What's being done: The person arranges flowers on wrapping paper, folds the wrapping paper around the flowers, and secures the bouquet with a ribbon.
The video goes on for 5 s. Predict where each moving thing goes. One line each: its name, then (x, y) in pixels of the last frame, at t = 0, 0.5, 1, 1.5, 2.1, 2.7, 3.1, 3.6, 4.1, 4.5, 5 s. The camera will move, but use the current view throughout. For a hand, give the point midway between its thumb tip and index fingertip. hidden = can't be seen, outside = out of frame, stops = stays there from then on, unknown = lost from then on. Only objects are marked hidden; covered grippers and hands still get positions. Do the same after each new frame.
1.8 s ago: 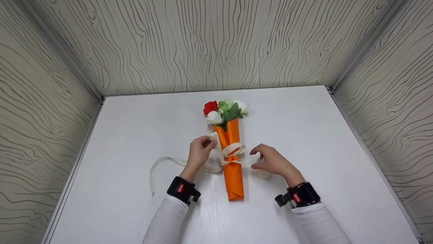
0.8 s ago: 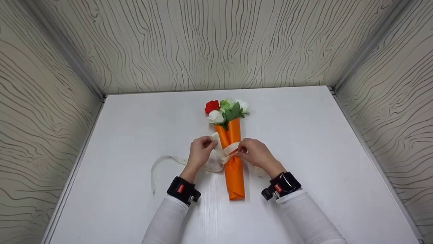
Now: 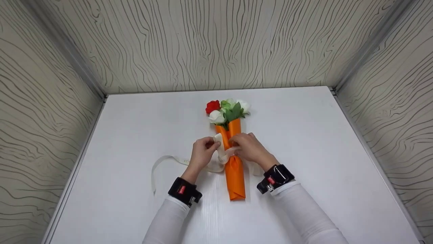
left hand: (225, 149) (227, 149) (228, 151) (237, 162) (237, 169) (234, 145) (232, 146) (231, 145) (228, 144) (225, 143) (222, 143)
right hand: (237, 153) (237, 153) (239, 154) (239, 146) (240, 146) (238, 148) (242, 151) (239, 186) (244, 166) (254, 148) (253, 145)

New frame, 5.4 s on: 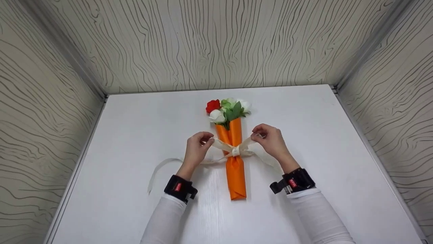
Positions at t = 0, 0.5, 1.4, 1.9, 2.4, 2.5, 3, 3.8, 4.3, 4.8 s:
left hand: (219, 143) (213, 144) (201, 150) (204, 153) (210, 154) (212, 155) (219, 158) (225, 156) (227, 158) (218, 156)
right hand: (257, 141) (265, 138) (271, 145) (261, 154) (263, 153) (266, 152) (263, 158) (266, 155) (267, 153) (271, 145)

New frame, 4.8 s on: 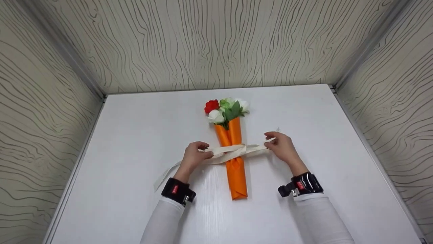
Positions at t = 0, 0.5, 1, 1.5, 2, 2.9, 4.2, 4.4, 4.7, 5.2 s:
left hand: (216, 156) (212, 159) (212, 159) (205, 160) (198, 163) (193, 166) (189, 166) stops
right hand: (270, 145) (279, 144) (276, 145) (284, 149) (285, 153) (288, 155) (292, 154) stops

